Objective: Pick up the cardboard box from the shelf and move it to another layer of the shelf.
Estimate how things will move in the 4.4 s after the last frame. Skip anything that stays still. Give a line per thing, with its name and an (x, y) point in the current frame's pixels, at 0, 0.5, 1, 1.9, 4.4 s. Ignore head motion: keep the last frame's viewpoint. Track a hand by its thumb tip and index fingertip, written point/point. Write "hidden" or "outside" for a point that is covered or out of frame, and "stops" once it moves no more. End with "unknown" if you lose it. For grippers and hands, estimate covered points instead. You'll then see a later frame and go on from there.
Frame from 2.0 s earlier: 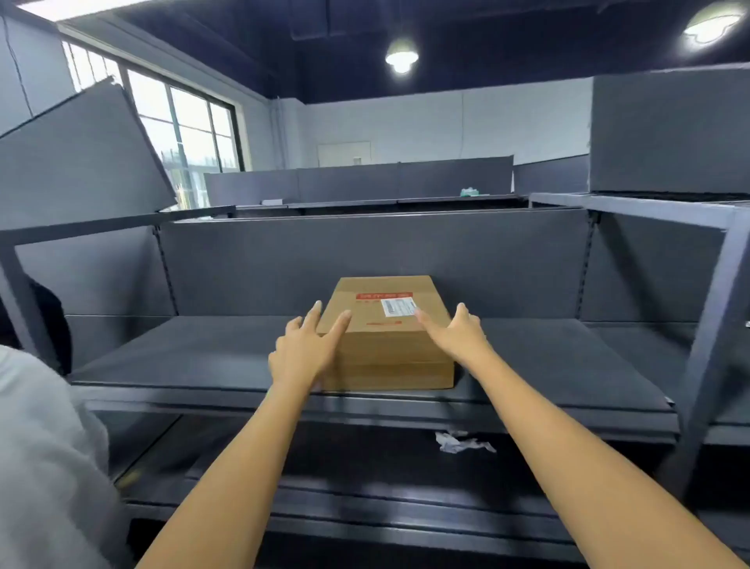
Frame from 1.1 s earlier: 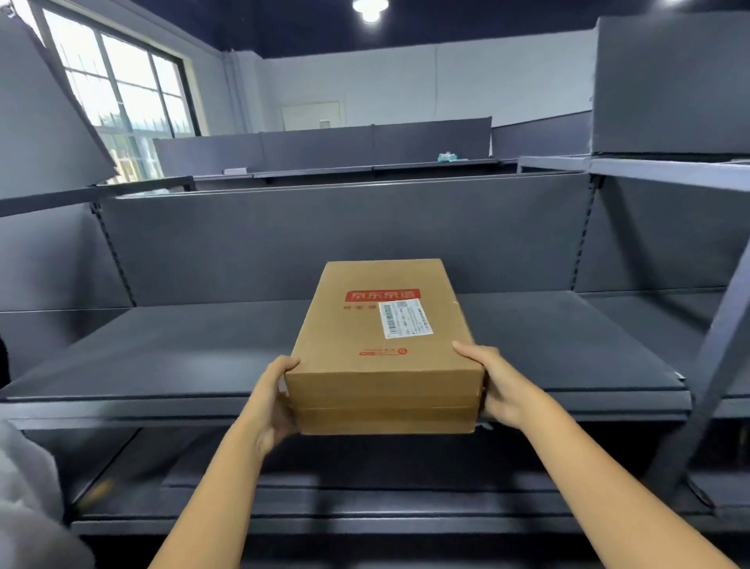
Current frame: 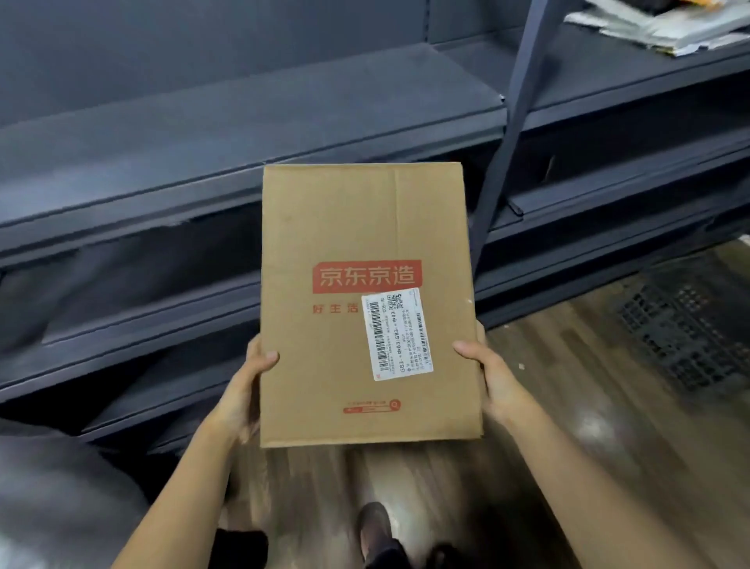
cardboard box with red logo: (368, 303) (510, 417) (726, 536) outside outside
left hand: (285, 364)/(289, 338) (432, 432)/(424, 406) (626, 483)/(593, 447) outside (703, 4)/(647, 27)
right hand: (447, 351)/(440, 327) (587, 501)/(574, 464) outside outside outside

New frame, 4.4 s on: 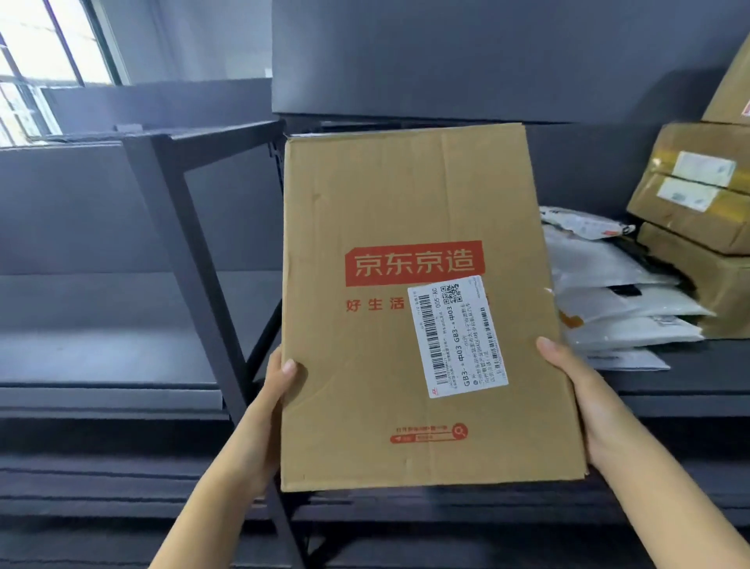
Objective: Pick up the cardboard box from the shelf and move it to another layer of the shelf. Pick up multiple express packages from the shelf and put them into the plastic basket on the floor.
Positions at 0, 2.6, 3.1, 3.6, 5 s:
cardboard box with red logo: (422, 307) (417, 228) stops
small white pouch with black lettering: (586, 223) hidden (553, 190) (528, 213) (429, 193)

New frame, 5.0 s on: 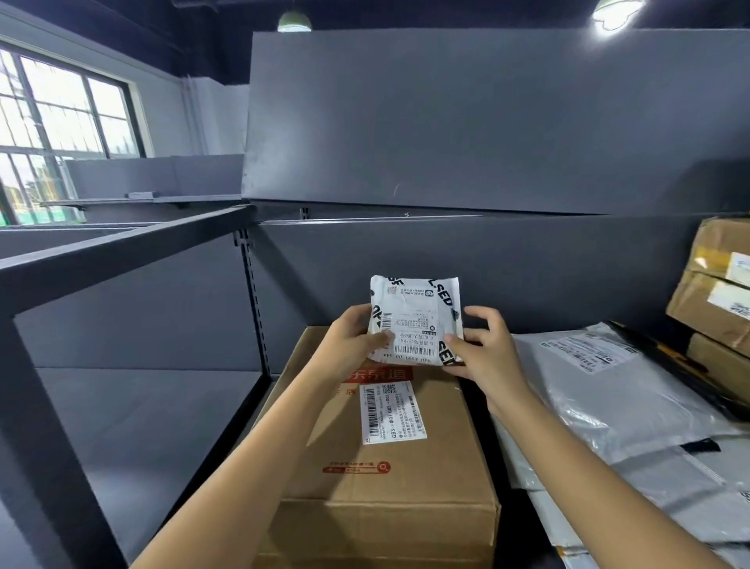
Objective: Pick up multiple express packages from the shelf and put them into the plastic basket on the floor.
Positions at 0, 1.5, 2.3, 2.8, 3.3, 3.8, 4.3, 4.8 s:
small white pouch with black lettering: (415, 320) (421, 337) stops
small black plastic parcel: (668, 361) (673, 351) (607, 282) (514, 280) (350, 314) (317, 366) (329, 362) (388, 373)
left hand: (391, 335)/(383, 310) (489, 336)/(492, 315) (518, 346)/(530, 350) (456, 351)/(477, 348) (311, 363)/(323, 369) (278, 386)/(272, 391) (297, 378)/(270, 395) (484, 343)/(462, 358)
right hand: (445, 335)/(460, 310) (690, 391)/(694, 390) (631, 324)/(616, 294) (590, 311)/(555, 294) (500, 324)/(490, 326) (456, 334)/(447, 353) (484, 340)/(479, 358) (656, 358)/(641, 369)

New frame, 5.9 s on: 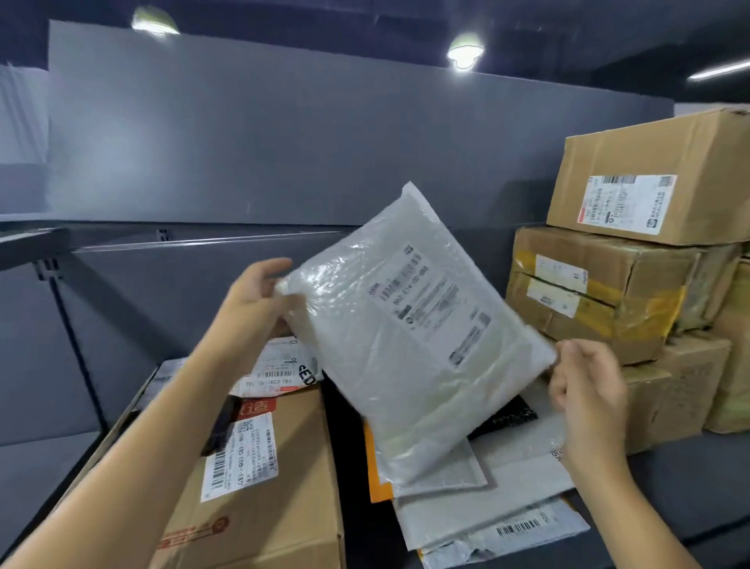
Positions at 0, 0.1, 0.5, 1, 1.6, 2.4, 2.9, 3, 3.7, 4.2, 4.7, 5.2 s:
white bubble mailer with printed label: (412, 328) (386, 335) (384, 317) (443, 281) (198, 359) (112, 428) (144, 415) stops
white mailer with orange edge: (428, 469) (428, 469) (428, 469) (428, 469) (428, 469) (428, 469) (428, 469) (428, 469) (404, 371) (325, 320) (333, 371) (593, 476)
left hand: (303, 300)/(296, 263) (282, 284)/(271, 246) (270, 260)/(251, 220) (366, 361)/(375, 364) (174, 403)/(198, 390) (99, 449)/(86, 450) (107, 404)/(90, 381) (122, 390)/(113, 362) (280, 348)/(300, 349) (264, 380)/(277, 377) (271, 452)/(284, 464) (481, 522)/(504, 516)
right hand: (568, 344)/(558, 349) (557, 328)/(555, 326) (504, 353)/(495, 369) (537, 332)/(508, 337) (395, 362)/(363, 384) (366, 375)/(356, 406) (391, 505)/(372, 410) (390, 484)/(371, 419) (478, 352)/(457, 339) (388, 376)/(367, 383) (398, 371)/(369, 388) (660, 465)/(617, 484)

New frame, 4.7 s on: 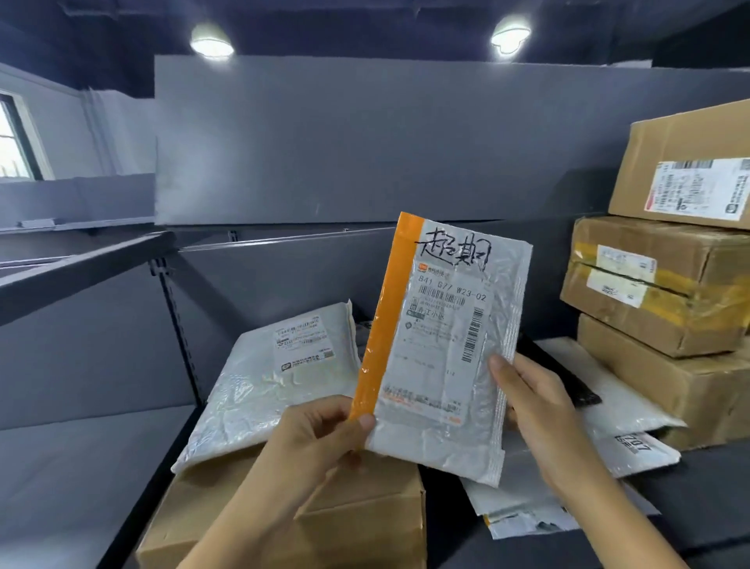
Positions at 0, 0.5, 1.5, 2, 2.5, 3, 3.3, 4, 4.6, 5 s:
white mailer with orange edge: (441, 346) (676, 438) hidden hidden hidden outside outside outside outside hidden
left hand: (375, 417)/(381, 429) (560, 493)/(582, 489) unknown
right hand: (483, 353)/(456, 367) (749, 447)/(701, 465) unknown

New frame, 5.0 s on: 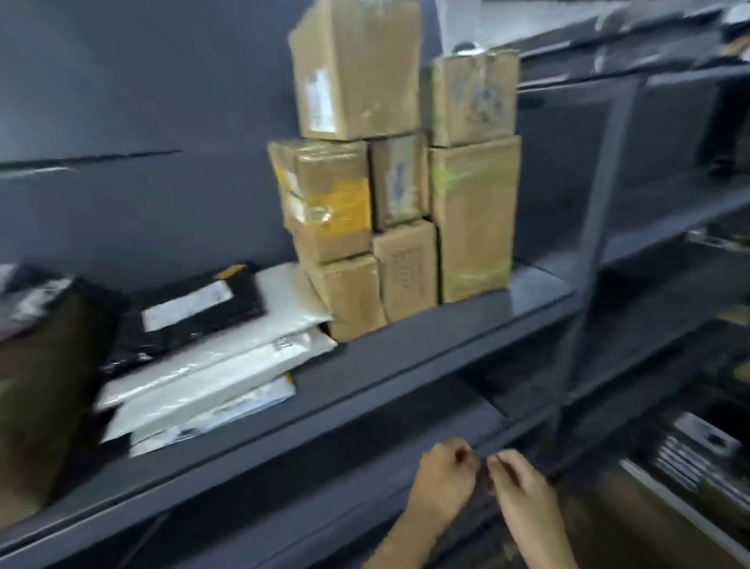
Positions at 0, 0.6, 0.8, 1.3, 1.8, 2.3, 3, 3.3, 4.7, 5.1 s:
black bubble mailer with orange sticker: (185, 314) (185, 314) (184, 314) (194, 285) (149, 255) (129, 276) outside outside outside outside
large white padded mailer with handwriting: (240, 334) (240, 334) (240, 334) (240, 334) (240, 334) (240, 334) (240, 334) (240, 334) (178, 317) (77, 223)
left hand: (469, 454)/(473, 475) (151, 355)/(163, 350) (93, 348)/(74, 341) (116, 354)/(74, 328) (88, 336)/(82, 322) outside outside outside (148, 334)/(173, 305) outside
right hand: (486, 456)/(484, 464) (232, 348)/(227, 343) (201, 306)/(222, 293) (196, 266)/(208, 247) (127, 298)/(132, 279) (100, 276)/(144, 260) outside outside (206, 268)/(184, 267) (183, 231)/(180, 220)

